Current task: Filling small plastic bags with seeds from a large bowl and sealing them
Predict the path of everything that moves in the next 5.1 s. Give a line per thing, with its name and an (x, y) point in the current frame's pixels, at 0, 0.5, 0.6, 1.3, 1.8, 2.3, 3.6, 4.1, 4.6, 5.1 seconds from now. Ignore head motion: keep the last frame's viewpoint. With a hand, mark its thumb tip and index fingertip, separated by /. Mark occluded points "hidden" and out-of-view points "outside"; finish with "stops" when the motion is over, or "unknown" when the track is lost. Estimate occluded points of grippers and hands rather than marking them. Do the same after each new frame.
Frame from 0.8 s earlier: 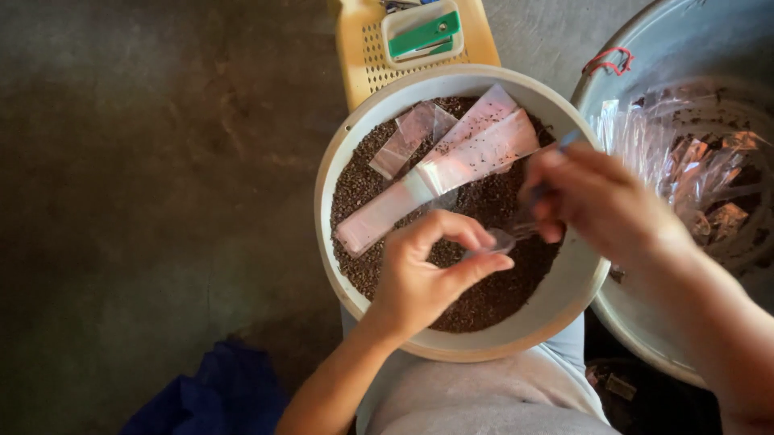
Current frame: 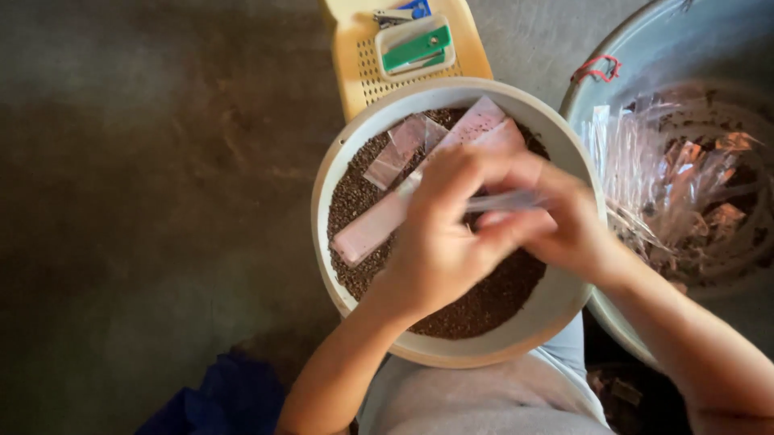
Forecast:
small blue-handled spoon: (515, 256) (505, 301) (510, 287) (541, 202) (675, 167) (564, 205) (546, 188) (546, 182) (546, 175) (551, 180)
small clear plastic bag: (498, 203) (459, 252) (492, 219) (488, 212) (624, 95) hidden hidden hidden hidden hidden
small clear plastic bag: hidden hidden hidden hidden hidden (511, 164) (469, 260) (527, 177) (502, 198) (502, 204)
left hand: (544, 223)/(521, 175) (450, 182)/(466, 171) (461, 199)/(487, 192) (492, 218)/(488, 215) (500, 142)/(503, 128) (503, 171)/(500, 163) (497, 279)/(473, 257) (525, 248)/(509, 176) (458, 213)/(486, 192) (489, 215)/(485, 200)
right hand: (498, 222)/(495, 201) (488, 265)/(465, 262) (496, 221)/(496, 208) (497, 217)/(499, 199) (648, 168)/(650, 169) (612, 171)/(590, 165) (542, 179)/(526, 197) (600, 147)/(577, 163) (513, 194)/(504, 163) (508, 200)/(510, 202)

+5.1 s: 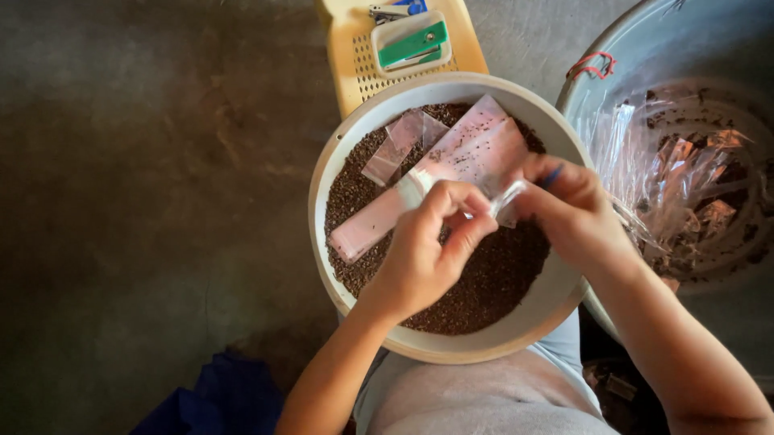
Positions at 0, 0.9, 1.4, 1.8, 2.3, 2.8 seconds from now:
small blue-handled spoon: (550, 179) (685, 190) (483, 194) (493, 203) (554, 200) (649, 196)
small clear plastic bag: (503, 203) (630, 143) stops
small clear plastic bag: hidden (435, 207) (445, 226) (459, 253) (495, 205) (517, 179)
left hand: (490, 214)/(486, 199) (496, 220)/(499, 218) (510, 305)/(482, 288) (476, 274)/(446, 259) (543, 208)/(517, 177) (464, 191)/(474, 174)
right hand: (508, 198)/(510, 201) (666, 181)/(673, 168) (483, 229)/(464, 216) (496, 186)/(488, 207) (513, 237)/(508, 204) (616, 197)/(595, 196)

